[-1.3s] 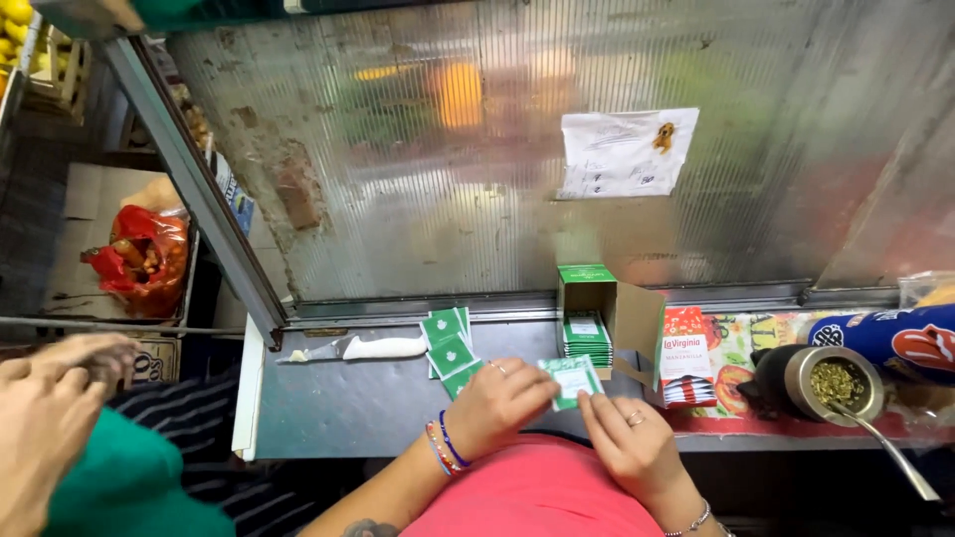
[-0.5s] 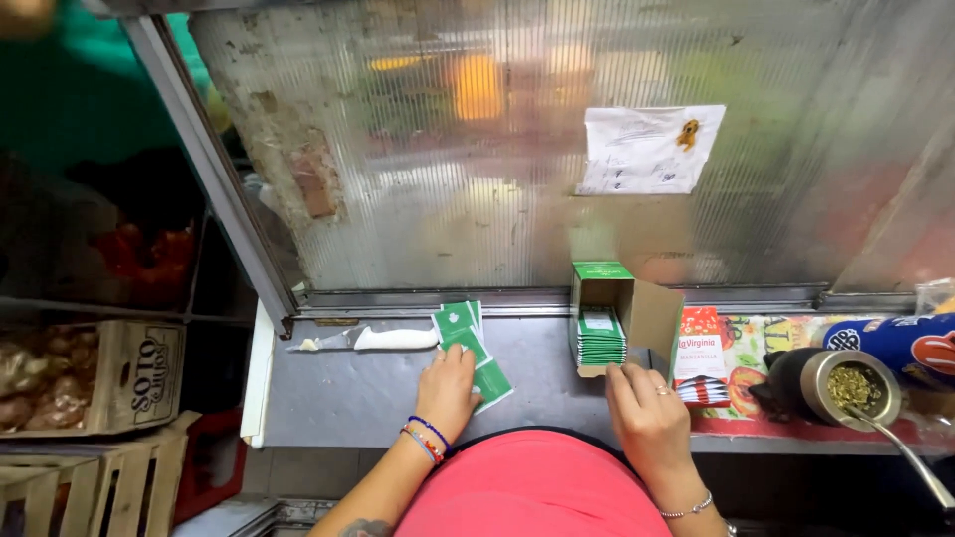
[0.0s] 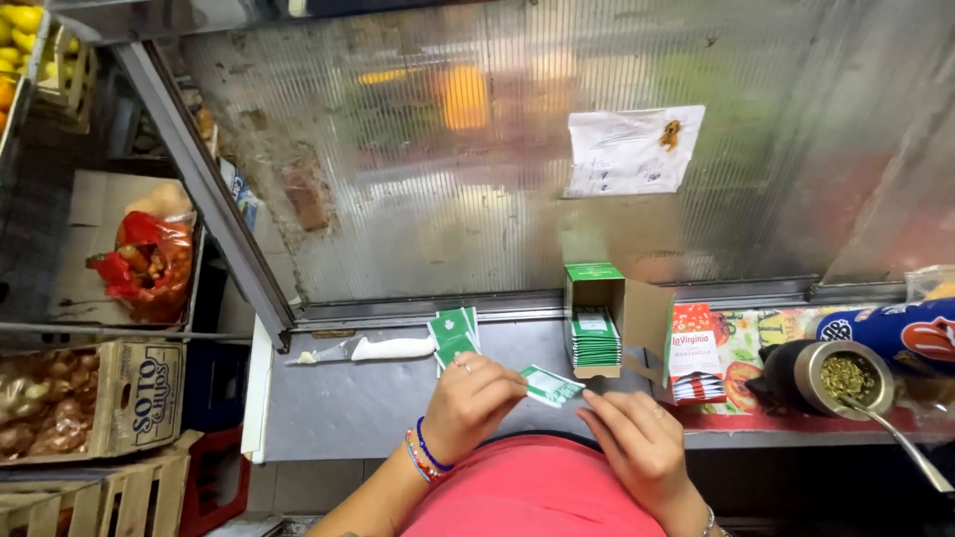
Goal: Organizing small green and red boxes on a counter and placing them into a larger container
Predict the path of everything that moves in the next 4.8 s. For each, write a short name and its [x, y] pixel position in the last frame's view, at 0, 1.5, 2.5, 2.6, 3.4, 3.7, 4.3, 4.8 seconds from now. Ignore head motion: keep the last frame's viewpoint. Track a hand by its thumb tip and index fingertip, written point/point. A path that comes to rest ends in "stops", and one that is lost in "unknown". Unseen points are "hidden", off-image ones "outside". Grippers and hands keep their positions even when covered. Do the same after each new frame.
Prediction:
green tea sachet: [549, 386] [602, 331] hidden hidden hidden hidden hidden hidden
green tea sachet: [455, 351] [455, 351] [465, 359] [465, 359] [594, 367] [608, 346] hidden hidden
green tea sachet: [448, 327] [448, 327] [448, 327] [448, 327] [448, 327] [460, 328] [464, 330] [497, 345]
left hand: [522, 389]/[521, 393] [563, 324]/[575, 330] [462, 347]/[444, 327] [464, 363]/[442, 334] [546, 401]/[547, 382] [461, 336]/[453, 315] [466, 354]/[446, 322] [510, 354]/[509, 353]
right hand: [584, 412]/[588, 395] [647, 392]/[651, 387] [624, 397]/[621, 394] [618, 397]/[616, 393] [618, 412]/[602, 384] [634, 377]/[619, 352] [640, 368]/[637, 357] [620, 394]/[618, 381]

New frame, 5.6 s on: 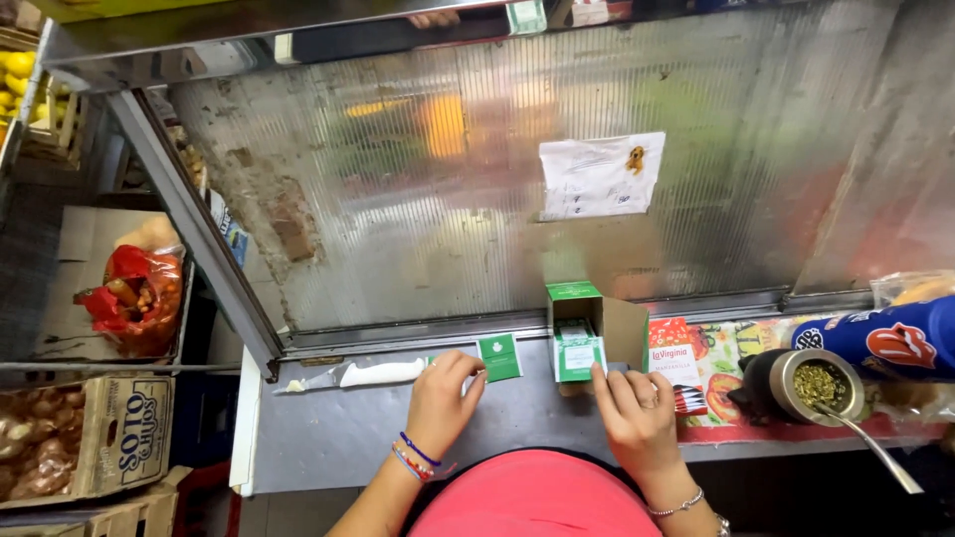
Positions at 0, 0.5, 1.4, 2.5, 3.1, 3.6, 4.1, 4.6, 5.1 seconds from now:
green tea sachet: [498, 357] [500, 355] [522, 383] [575, 352] hidden hidden hidden hidden hidden
green tea sachet: [433, 367] [433, 367] [433, 367] [445, 375] [447, 384] [560, 388] [570, 343] hidden hidden
left hand: [485, 375]/[481, 375] [496, 382]/[483, 342] [505, 386]/[505, 387] [446, 368]/[440, 357] [447, 400]/[433, 363] [543, 404]/[548, 397] [504, 379]/[500, 366] [534, 342]/[525, 295] [578, 295]/[580, 288]
right hand: [612, 391]/[596, 366] [601, 382]/[601, 370] [577, 415]/[575, 402] [601, 384]/[590, 363] [589, 383]/[590, 372] [572, 416]/[561, 394] [605, 373]/[587, 346] [601, 420]/[600, 420] [597, 392]/[591, 386]

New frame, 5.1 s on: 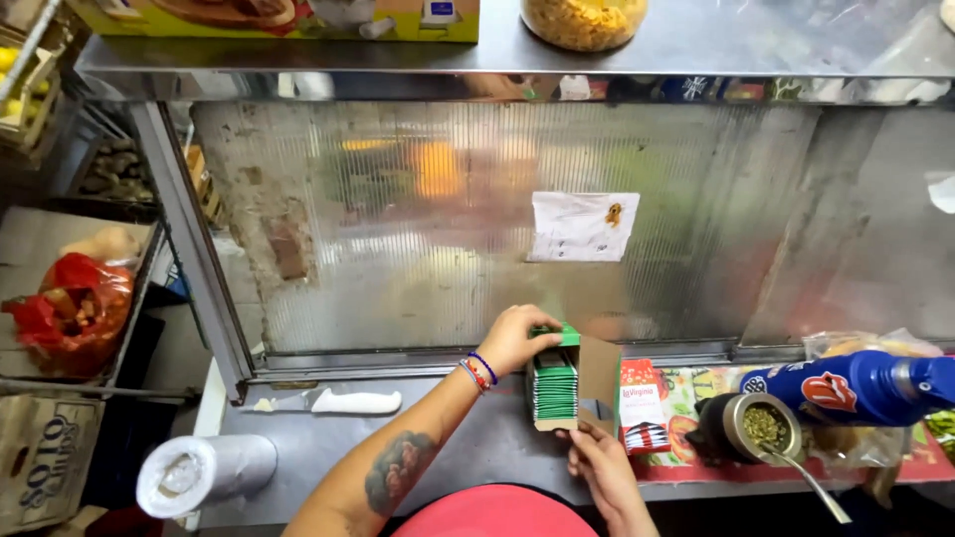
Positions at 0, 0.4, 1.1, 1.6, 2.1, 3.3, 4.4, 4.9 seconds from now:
green Boldo tea box: [558, 379] [557, 376] [545, 368] [538, 363] [537, 360] [539, 362] [540, 364] [545, 370]
left hand: [559, 336]/[560, 330] [554, 341]/[561, 321] [528, 430]/[541, 347] [521, 409]/[528, 339] [521, 418]/[528, 334] [523, 406]/[536, 351] [522, 416]/[532, 346] [538, 430]/[568, 346]
right hand: [570, 431]/[564, 426] [569, 419]/[565, 424] [573, 424]/[583, 398] [522, 402]/[573, 355] [521, 401]/[570, 353] [516, 404]/[561, 354] [515, 404]/[556, 355] [611, 449]/[668, 414]

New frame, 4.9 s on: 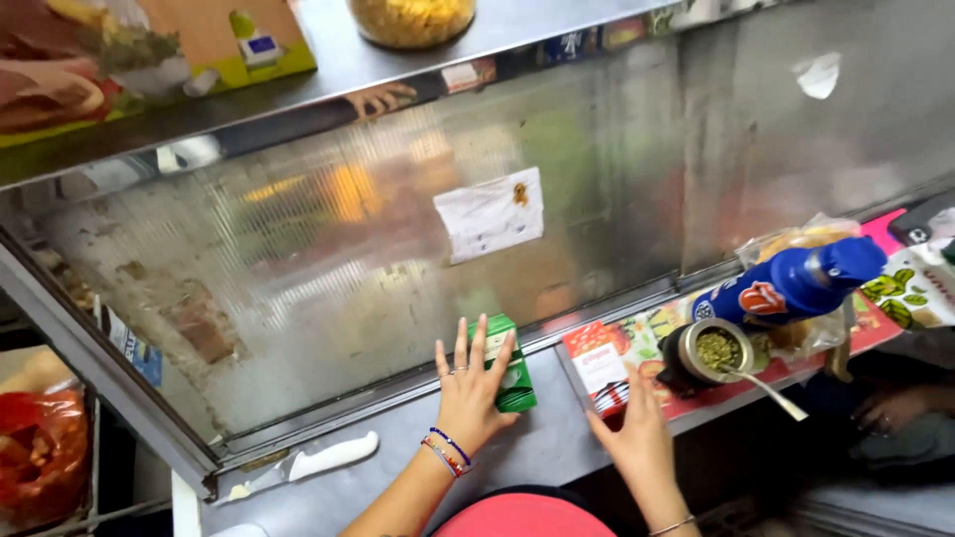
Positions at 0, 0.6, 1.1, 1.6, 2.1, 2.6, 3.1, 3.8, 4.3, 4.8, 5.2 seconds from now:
green Boldo tea box: [504, 362] [588, 331] stops
red chamomile tea box: [598, 367] [676, 425] [650, 413] [526, 405] [495, 448] [472, 433] [474, 425] [473, 409] [476, 375] [483, 384] [487, 380]
left hand: [517, 421]/[515, 334] [593, 390]/[606, 301] [610, 435]/[586, 369] [546, 449]/[474, 391] [495, 483]/[424, 417] [490, 480]/[415, 410] [489, 466]/[424, 400] [485, 443]/[431, 385] [486, 411]/[438, 353] [490, 416]/[448, 362] [494, 415]/[452, 359]
right hand: [590, 415]/[632, 364] [666, 466]/[726, 440] [639, 466]/[704, 429] [553, 472]/[570, 388] [534, 482]/[516, 413] [536, 477]/[521, 470] [517, 468]/[530, 466] [521, 457]/[509, 451] [517, 428]/[509, 418] [517, 426]/[510, 423] [525, 426]/[519, 416]

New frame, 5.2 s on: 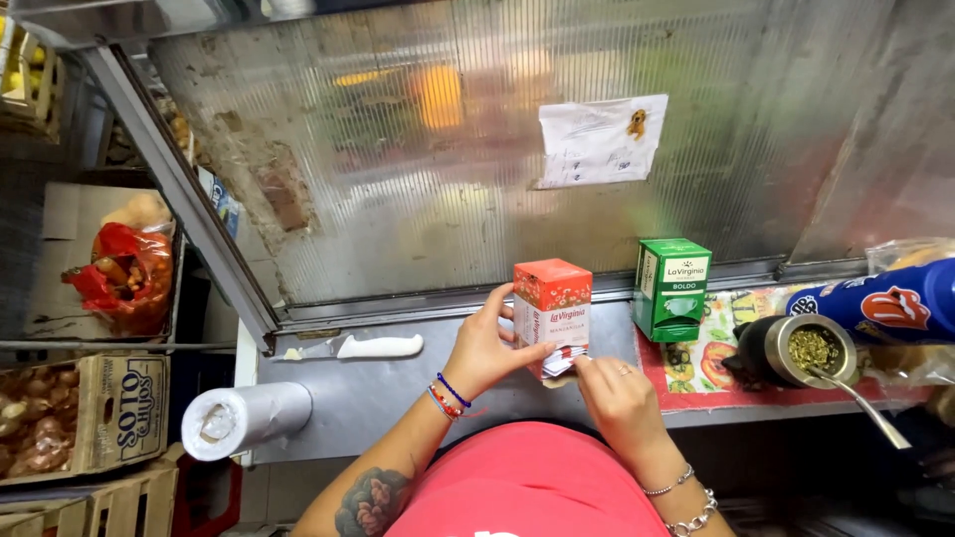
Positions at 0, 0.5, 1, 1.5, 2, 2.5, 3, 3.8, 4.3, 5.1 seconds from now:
red chamomile tea box: [552, 316] [540, 303] [519, 282] [528, 288] [561, 310] [508, 260] [571, 321] [574, 311] [573, 309] [551, 289]
white and red tea sachet: [560, 361] [555, 358] [563, 349] [575, 328] stops
white and red tea sachet: hidden hidden hidden hidden hidden [568, 348] [550, 396] stops
white and red tea sachet: hidden hidden hidden hidden hidden hidden hidden hidden [581, 359] [560, 346]
left hand: [551, 352]/[519, 287] [540, 346]/[509, 280] [525, 325]/[485, 265] [534, 333]/[497, 272] [559, 354]/[524, 285] [519, 300]/[472, 245] [567, 362]/[538, 293] [569, 348]/[540, 282] [569, 344]/[534, 283] [545, 324]/[512, 269]
right hand: [580, 371]/[576, 360] [580, 372]/[580, 360] [596, 372]/[587, 360] [579, 376]/[571, 365] [587, 371]/[577, 357] [603, 377]/[588, 361] [596, 376]/[592, 366] [590, 366]/[597, 357] [597, 370]/[591, 361] [584, 341]/[575, 329]

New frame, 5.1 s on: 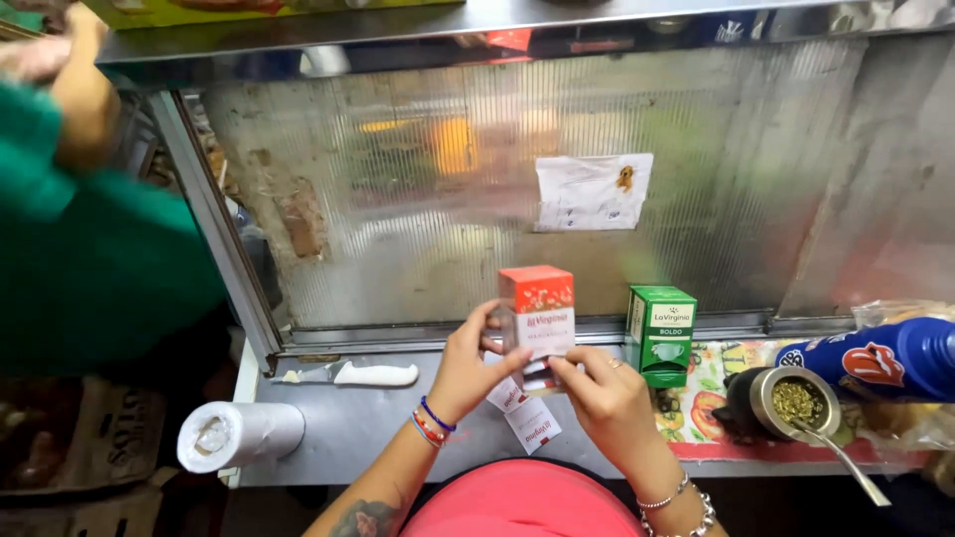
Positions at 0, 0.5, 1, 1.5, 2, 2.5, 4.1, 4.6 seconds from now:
green Boldo tea box: [658, 336] [658, 336] [658, 336] [658, 336] [658, 336] [666, 382] hidden hidden
red chamomile tea box: [537, 322] [508, 295] [529, 317] [550, 350] [456, 315] [465, 336] [633, 371] [633, 371]
white and red tea sachet: [540, 376] [564, 366] [548, 392] hidden hidden hidden hidden hidden
white and red tea sachet: hidden hidden hidden [541, 401] [525, 444] [525, 444] [525, 444] hidden
ribbed translucent sliding door: [504, 200] [504, 200] [504, 200] [504, 200] [504, 200] [504, 200] [641, 178] [752, 178]
left hand: [529, 355]/[502, 302] [507, 334]/[471, 282] [520, 355]/[496, 297] [533, 389]/[518, 330] [458, 350]/[419, 307] [463, 375]/[427, 325] [503, 275]/[454, 275] [604, 274]/[563, 268]
right hand: [564, 372]/[555, 360] [586, 390]/[583, 380] [574, 398]/[566, 384] [555, 421]/[549, 417] [575, 423]/[600, 383] [641, 422]/[699, 369] unknown

